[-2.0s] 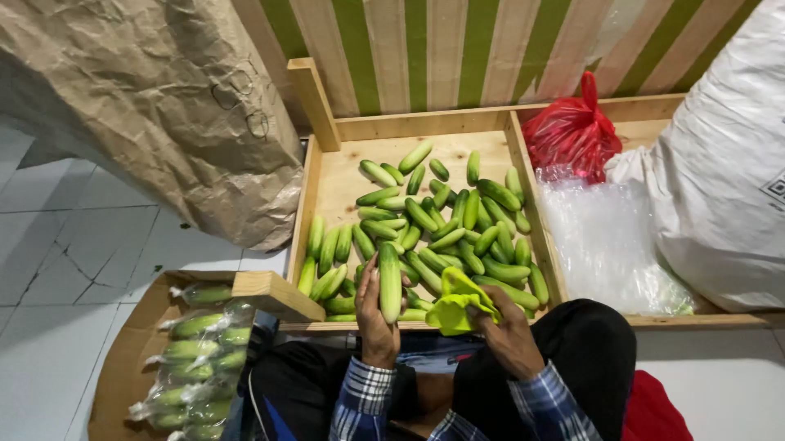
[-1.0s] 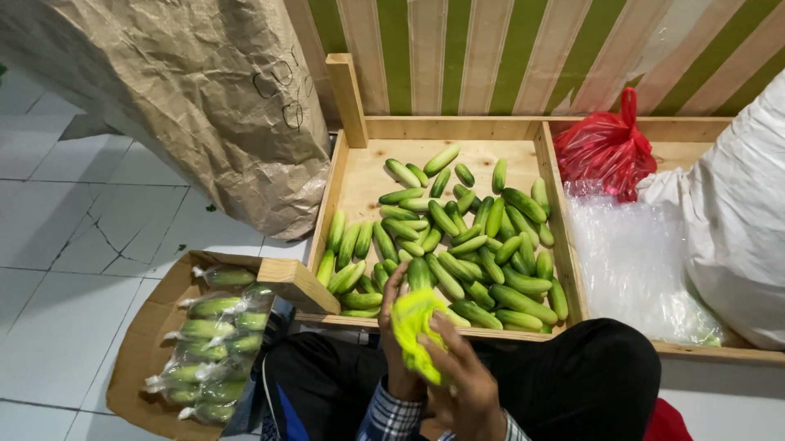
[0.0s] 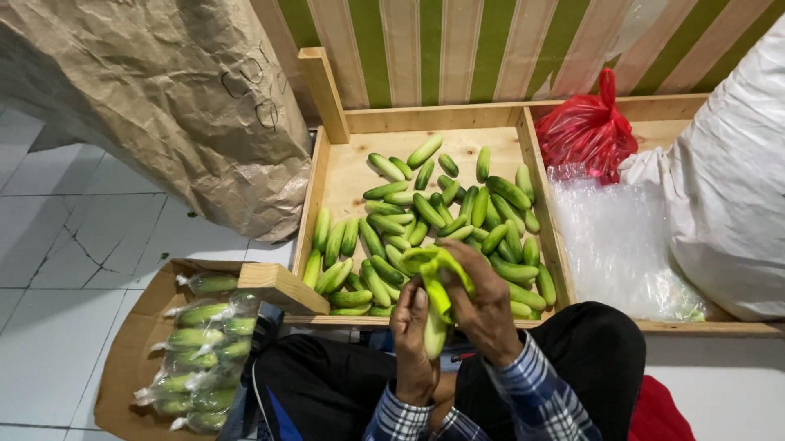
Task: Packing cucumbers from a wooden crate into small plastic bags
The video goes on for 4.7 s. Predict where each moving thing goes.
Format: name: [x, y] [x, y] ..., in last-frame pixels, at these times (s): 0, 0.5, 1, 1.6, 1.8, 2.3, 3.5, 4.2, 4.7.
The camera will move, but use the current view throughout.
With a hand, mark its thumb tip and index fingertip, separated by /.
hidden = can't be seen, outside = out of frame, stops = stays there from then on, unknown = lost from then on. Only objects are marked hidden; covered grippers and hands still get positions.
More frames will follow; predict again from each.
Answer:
green cucumber: [434, 328] [432, 323] [427, 344] [416, 297] [424, 328] hidden [416, 294] [413, 305] [410, 314]
neon yellow cloth: [438, 274] [440, 273] [427, 309] [418, 334] [429, 275] [427, 313] [422, 331] [420, 315] [471, 279]
left hand: [422, 295]/[425, 273] [414, 295]/[422, 271] [412, 303]/[424, 285] [390, 299]/[404, 276] [413, 293]/[418, 274] [408, 289]/[411, 268] [397, 293]/[410, 276] [399, 282]/[415, 267] [395, 283]/[408, 277]
right hand: [446, 271]/[439, 248] [443, 273]/[442, 254] [429, 344]/[433, 306] [421, 376]/[419, 335] [428, 290]/[427, 253] [433, 330]/[433, 292] [431, 364]/[421, 332] [427, 328]/[418, 297] [486, 263]/[476, 263]

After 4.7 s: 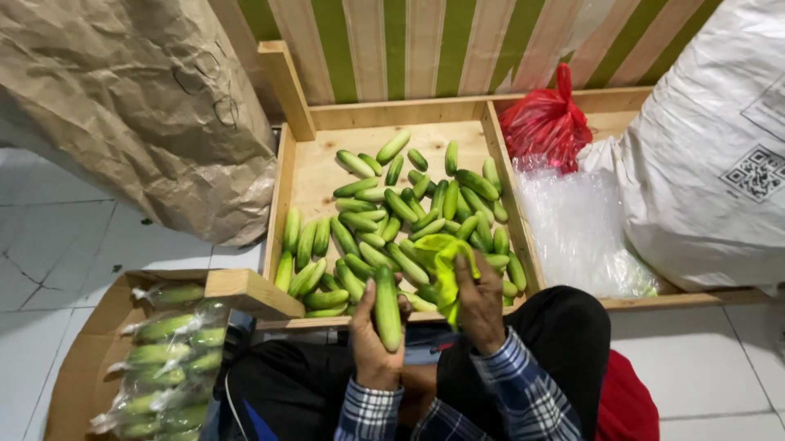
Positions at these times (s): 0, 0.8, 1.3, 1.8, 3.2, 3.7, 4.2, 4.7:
green cucumber: [388, 309] [377, 303] [372, 299] [361, 296] [382, 264] [397, 252] [442, 221] [435, 221]
neon yellow cloth: [445, 269] [464, 314] [461, 322] stops
small clear plastic bag: hidden hidden hidden hidden [377, 220] [373, 224] [401, 242] [397, 248]
left hand: [371, 279]/[384, 272] [361, 279]/[377, 266] [358, 274]/[376, 261] [348, 272]/[364, 261] [370, 240]/[367, 220] [371, 237]/[364, 217] [388, 247]/[375, 216] [386, 241]/[369, 239]
right hand: [460, 253]/[450, 254] [452, 315]/[457, 292] [490, 234]/[493, 242] [523, 207]/[518, 199] [390, 252]/[390, 243] [397, 251]/[396, 235] [419, 242]/[423, 210] [410, 241]/[417, 222]

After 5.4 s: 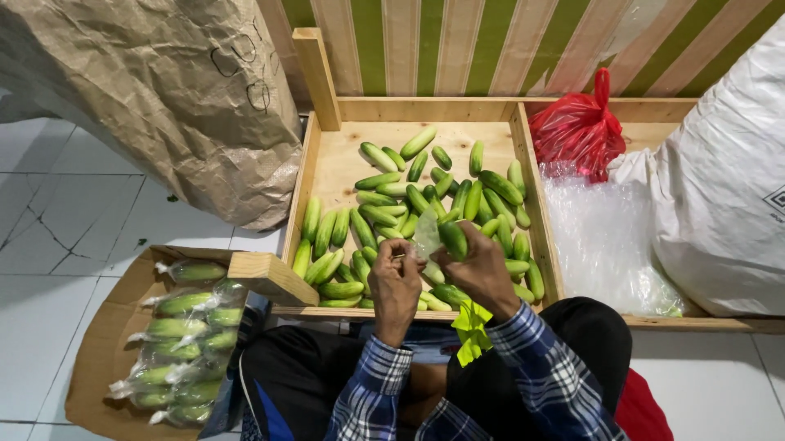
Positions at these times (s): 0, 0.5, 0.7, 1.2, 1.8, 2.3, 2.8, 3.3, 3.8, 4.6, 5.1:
green cucumber: [454, 240] [464, 226] [473, 229] [439, 257] [432, 263] [427, 271] [450, 279] [425, 276] [435, 281] [432, 281] [450, 280]
small clear plastic bag: [426, 240] [438, 271] [436, 270] [429, 264] [431, 256] [426, 259] [447, 266] [430, 267] [438, 269] [435, 271] [448, 272]
left hand: [411, 252]/[411, 248] [419, 250]/[418, 249] [418, 249]/[415, 250] [413, 241]/[418, 242] [414, 232]/[422, 231] [402, 237]/[410, 230] [428, 248]/[419, 244] [419, 251]/[409, 250] [419, 253]/[411, 253] [431, 259]/[417, 250] [442, 247]/[439, 249]
right hand: [433, 254]/[438, 237] [456, 232]/[456, 213] [477, 221]/[470, 203] [436, 261]/[436, 225] [453, 257]/[433, 230] [444, 252]/[447, 259] [472, 245]/[458, 240] [459, 250]/[458, 240] [467, 237]/[460, 226] [456, 244]/[453, 235] [461, 245]/[459, 239]

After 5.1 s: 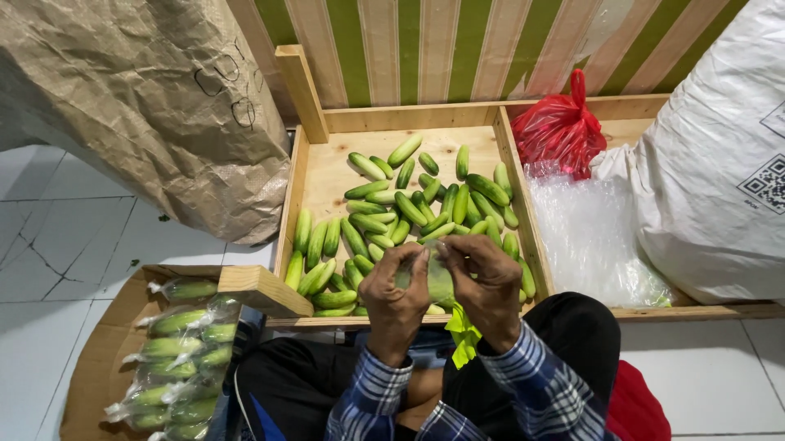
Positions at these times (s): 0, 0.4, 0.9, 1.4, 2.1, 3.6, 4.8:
green cucumber: [435, 282] [425, 289] [424, 308] [428, 292] [434, 302] hidden hidden
small clear plastic bag: [433, 274] [422, 279] [424, 298] [428, 278] [433, 291] [431, 242] [432, 245]
left hand: [426, 250]/[423, 253] [414, 244]/[411, 247] [428, 262]/[426, 252] [426, 258]/[421, 253] [433, 258]/[428, 245] [434, 260]/[432, 239] [414, 281]/[432, 244]
right hand: [444, 248]/[442, 242] [425, 270]/[420, 260] [423, 269]/[427, 255] [438, 266]/[442, 258] [443, 264]/[445, 255] [437, 262]/[436, 247] [438, 255]/[434, 240]

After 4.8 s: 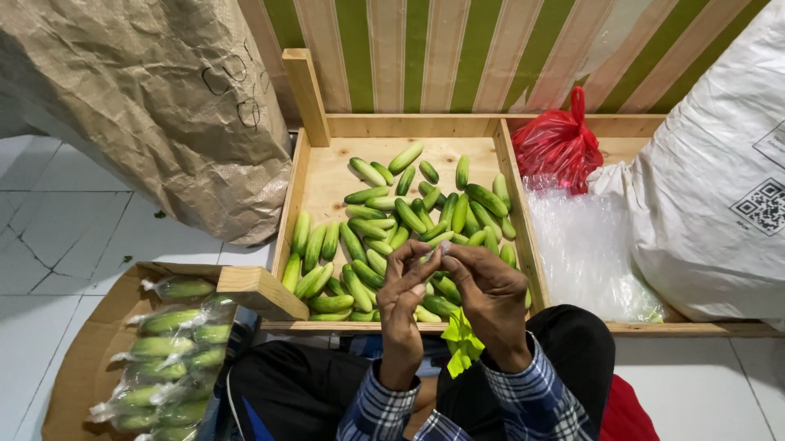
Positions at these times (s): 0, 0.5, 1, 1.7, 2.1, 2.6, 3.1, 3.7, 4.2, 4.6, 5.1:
green cucumber: hidden [426, 294] [421, 302] [422, 302] [437, 311] [422, 290] [422, 271] [421, 254] [415, 256] [436, 289] [446, 278]
small clear plastic bag: [439, 251] [428, 282] [423, 291] [426, 292] [441, 298] [425, 283] [437, 256] [427, 256] [418, 263] [437, 285] [445, 271]
left hand: [421, 287]/[439, 251] [424, 258]/[417, 237] [444, 242]/[448, 256] [433, 250]/[434, 258] [437, 255]/[434, 266] [434, 247]/[440, 249] [423, 250]/[451, 259] [426, 249]/[440, 245] [420, 269]/[418, 272] [431, 254]/[422, 252] [438, 255]/[441, 246]
right hand: [445, 261]/[441, 246] [436, 257]/[432, 249] [436, 245]/[427, 240] [428, 264]/[424, 242] [439, 269]/[433, 245] [431, 248]/[433, 236] [441, 244]/[436, 238] [445, 280]/[448, 270] [427, 290]/[430, 281] [444, 265]/[441, 263] [448, 258]/[443, 256]

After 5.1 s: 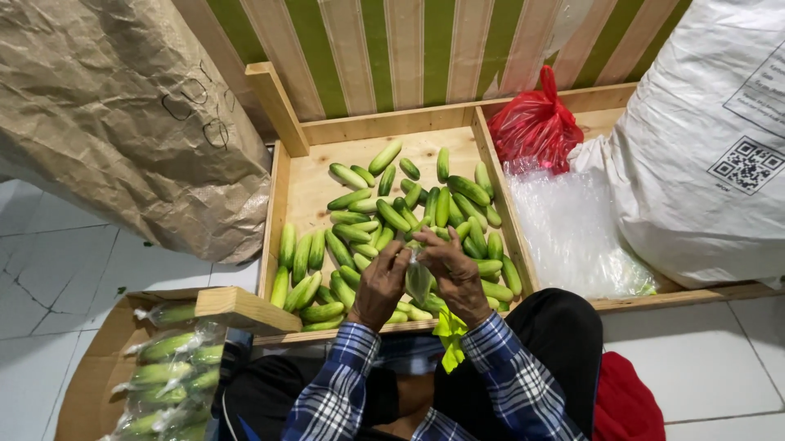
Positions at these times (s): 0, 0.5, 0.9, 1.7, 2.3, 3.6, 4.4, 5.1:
green cucumber: [418, 281] [423, 295] [421, 296] [422, 299] [423, 302] [421, 300] [418, 304] [390, 282]
small clear plastic bag: [417, 273] [419, 283] [417, 279] [413, 269] [413, 287] [414, 283] [409, 280] [389, 279]
left hand: [408, 258]/[410, 249] [404, 256]/[405, 250] [414, 261]/[414, 256] [412, 268]/[409, 263] [403, 275]/[397, 270] [400, 271]/[402, 265] [394, 267]/[398, 264] [369, 276]/[374, 273]
right hand: [419, 259]/[414, 258] [417, 258]/[410, 248] [427, 261]/[420, 253] [415, 256]/[417, 250] [403, 279]/[398, 266] [415, 273]/[409, 272] [396, 281]/[396, 263] [383, 294]/[386, 264]

